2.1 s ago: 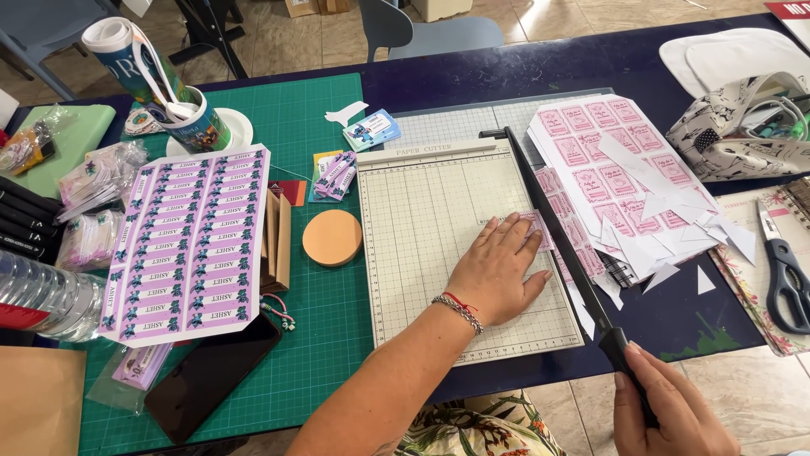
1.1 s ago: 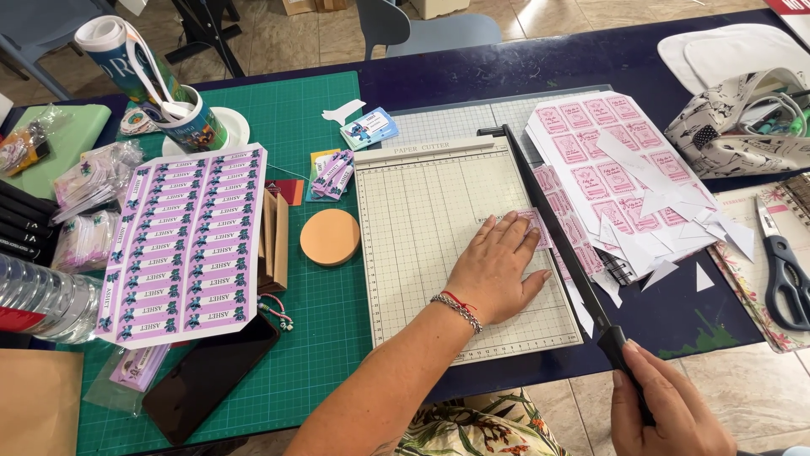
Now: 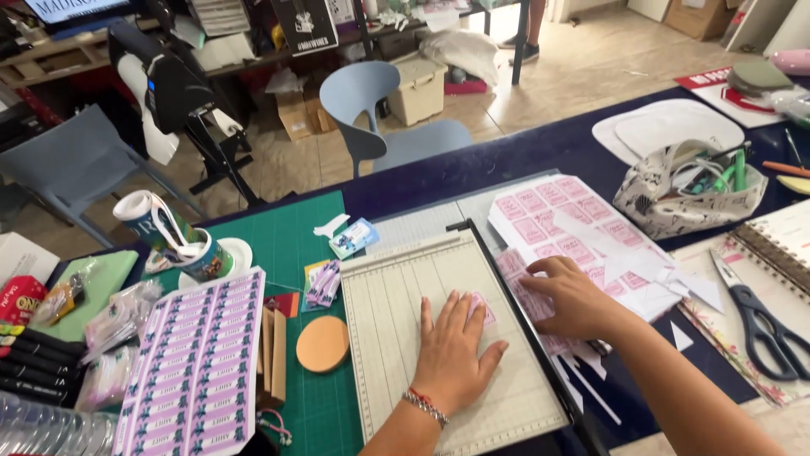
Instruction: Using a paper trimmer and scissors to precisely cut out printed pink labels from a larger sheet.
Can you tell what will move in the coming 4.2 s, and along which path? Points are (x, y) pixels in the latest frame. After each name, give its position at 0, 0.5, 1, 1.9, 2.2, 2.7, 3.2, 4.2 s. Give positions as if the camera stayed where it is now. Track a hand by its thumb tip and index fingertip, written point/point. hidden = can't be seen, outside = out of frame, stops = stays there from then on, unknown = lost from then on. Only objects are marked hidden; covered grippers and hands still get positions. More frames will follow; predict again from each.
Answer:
small cut pink label: (480, 309) (480, 307) (472, 310) (424, 297) (418, 296) (404, 297) hidden hidden
bunch of pink label strips: (532, 298) (532, 298) (532, 298) (529, 291) (532, 292) (576, 256) (404, 320) (377, 316)
left hand: (507, 340)/(484, 304) (510, 340)/(484, 302) (490, 331)/(479, 314) (457, 317)/(441, 289) (461, 317)/(440, 290) (473, 313)/(451, 265) (398, 320)/(404, 290) (473, 356)/(473, 341)
right hand: (537, 329)/(518, 279) (535, 332)/(518, 288) (545, 276)/(537, 245) (542, 336)/(559, 303) (550, 323)/(554, 299) (622, 292)/(623, 268) (476, 296)/(467, 264) (620, 440)/(609, 391)

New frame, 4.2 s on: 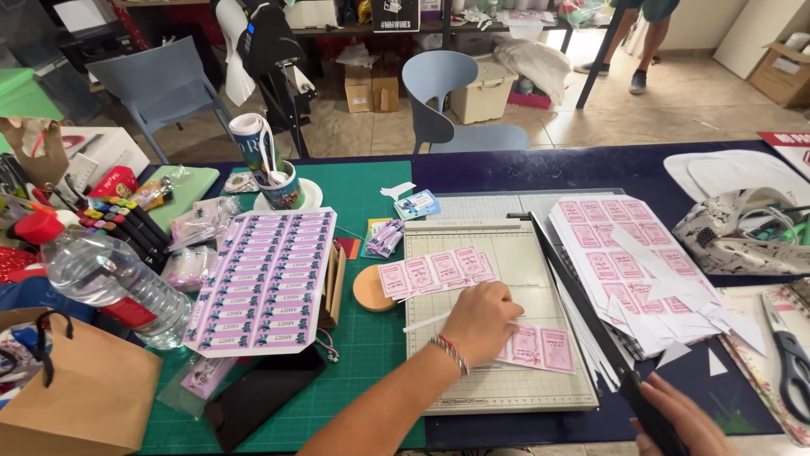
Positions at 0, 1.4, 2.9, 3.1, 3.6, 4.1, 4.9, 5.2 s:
single strip of pink labels: (525, 346) (539, 325) (530, 327) (531, 327) (532, 324) (531, 326) (532, 329) (538, 324)
left hand: (517, 328)/(519, 316) (577, 374)/(561, 322) (581, 381)/(568, 332) (582, 381)/(569, 331) (583, 379)/(567, 331) (584, 381)/(567, 332) (584, 386)/(567, 334) (557, 349)/(541, 317)
right hand: (642, 431)/(642, 386) (624, 450)/(630, 409) (622, 450)/(629, 416) (622, 454)/(628, 416) (630, 443)/(636, 408) (629, 445)/(636, 412) outside/(630, 419) (638, 435)/(642, 399)

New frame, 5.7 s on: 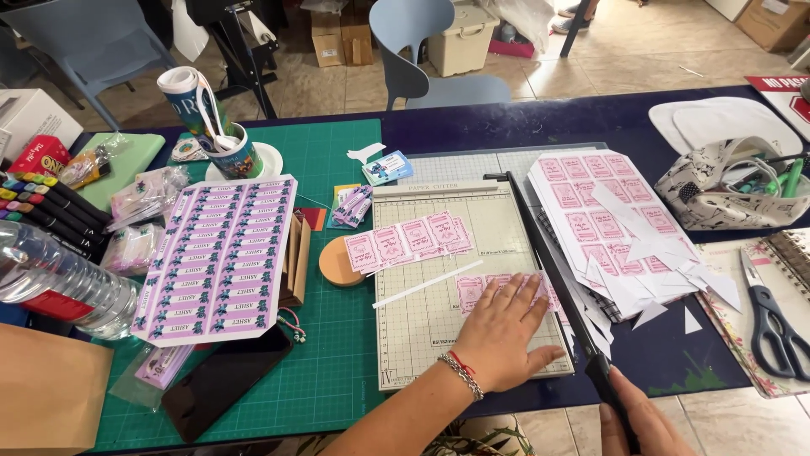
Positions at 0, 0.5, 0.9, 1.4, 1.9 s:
left hand: (566, 350)/(547, 295) (566, 351)/(547, 297) (568, 354)/(548, 298) (571, 357)/(550, 301) (559, 332)/(538, 273)
right hand: (608, 405)/(613, 371) (602, 408)/(609, 374) (602, 410)/(608, 377) (600, 414)/(606, 381) (616, 392)/(630, 359)

